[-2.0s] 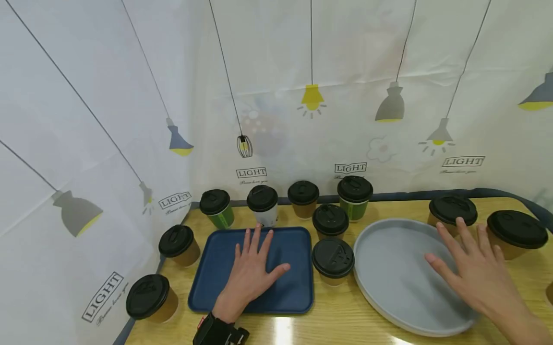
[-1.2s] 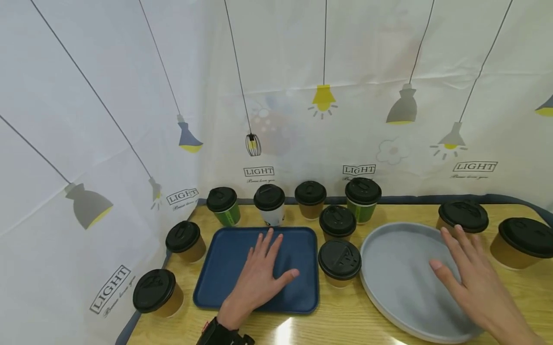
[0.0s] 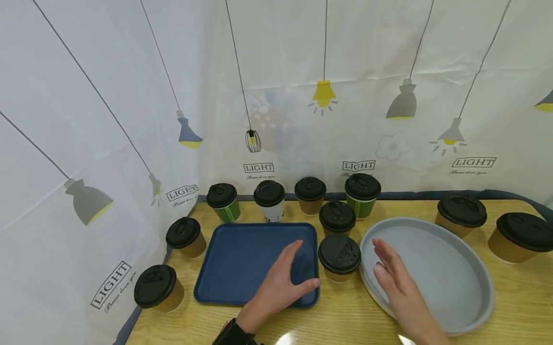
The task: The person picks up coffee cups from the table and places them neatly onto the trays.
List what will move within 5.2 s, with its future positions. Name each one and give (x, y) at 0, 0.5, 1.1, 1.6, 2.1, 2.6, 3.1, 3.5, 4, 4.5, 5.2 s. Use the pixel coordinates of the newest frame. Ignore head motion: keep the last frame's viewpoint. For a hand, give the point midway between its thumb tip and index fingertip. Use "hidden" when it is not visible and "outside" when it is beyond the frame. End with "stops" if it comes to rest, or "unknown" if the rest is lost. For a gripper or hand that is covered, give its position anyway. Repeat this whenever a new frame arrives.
brown paper cup with black lid: (340, 260) (340, 260) (340, 260) (336, 255) (337, 255) (341, 253) (317, 242) (301, 235) stops
blue rectangular tray: (258, 265) (258, 265) (258, 265) (258, 265) (262, 266) (264, 267) (266, 270) (270, 273) stops
round gray tray: (426, 275) (426, 275) (426, 275) (431, 275) (440, 274) stops
left hand: (309, 253) (302, 254) (301, 259) (310, 300) (313, 305) (314, 306) (317, 314) (323, 317) (323, 317) (324, 318) (309, 295)
right hand: (371, 246) (355, 271) (346, 268) (345, 254) (339, 250) (338, 251) (314, 238) (301, 232) (304, 231) (318, 246) (331, 272)

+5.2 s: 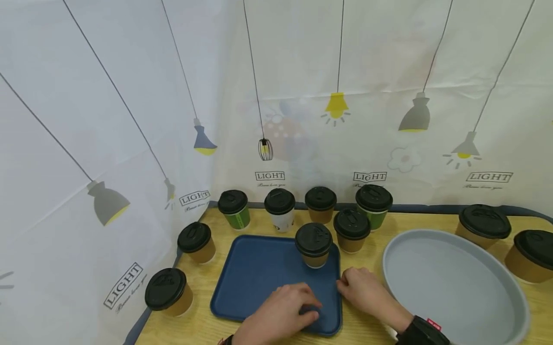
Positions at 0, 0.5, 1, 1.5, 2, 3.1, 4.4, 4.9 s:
white paper cup with black lid: (281, 209) (281, 209) (281, 209) (281, 209) (280, 207) (270, 216) (279, 240) (283, 240)
left hand: (318, 306) (270, 223) (268, 207) (274, 205) (280, 203) (272, 211) (279, 237) (282, 237)

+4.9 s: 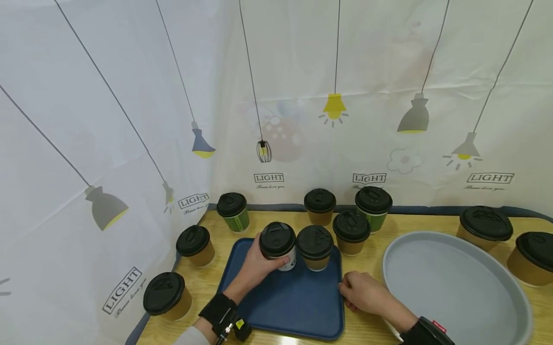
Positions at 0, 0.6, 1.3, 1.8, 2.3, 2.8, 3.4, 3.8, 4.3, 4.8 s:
white paper cup with black lid: (279, 245) (281, 245) (300, 253) stops
brown paper cup with black lid: (320, 206) (320, 206) (320, 206) (320, 206) (320, 206) (320, 206) (320, 206) (320, 206) (320, 207) (308, 199)
blue rectangular tray: (281, 287) (281, 287) (281, 287) (281, 287) (287, 291) (297, 295) stops
left hand: (281, 240) (283, 239) (242, 228) (240, 221) (247, 219) (265, 211) (296, 202) (310, 200) (320, 201) (307, 193)
right hand: (339, 286) (340, 286) (340, 286) (340, 287) (347, 291) (359, 294) stops

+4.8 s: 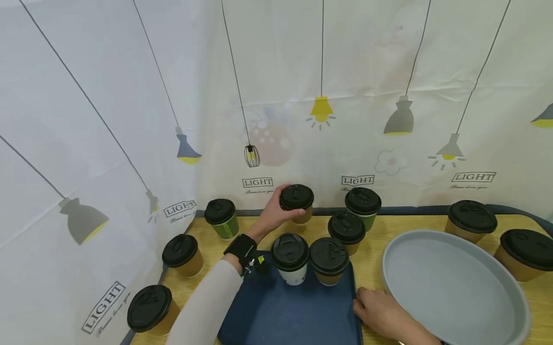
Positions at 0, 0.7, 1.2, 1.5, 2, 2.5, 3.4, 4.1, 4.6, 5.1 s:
brown paper cup with black lid: (297, 203) (260, 210) (246, 227) (242, 241) (246, 256) (252, 260) stops
left hand: (297, 196) (261, 201) (246, 217) (242, 229) (247, 245) (253, 249) (236, 266) (237, 270) (223, 234) (218, 214)

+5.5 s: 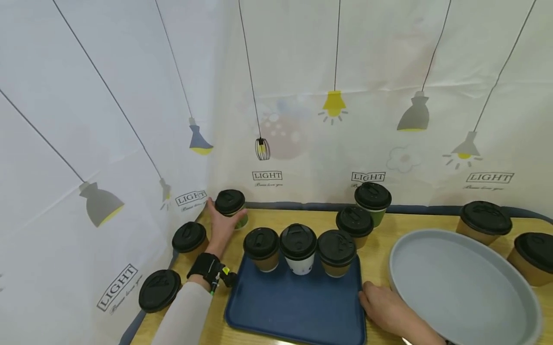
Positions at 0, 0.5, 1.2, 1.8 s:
green paper cup with black lid: (232, 208) (230, 206) (222, 193) (247, 191)
left hand: (230, 201) (233, 200) (226, 187) (251, 187)

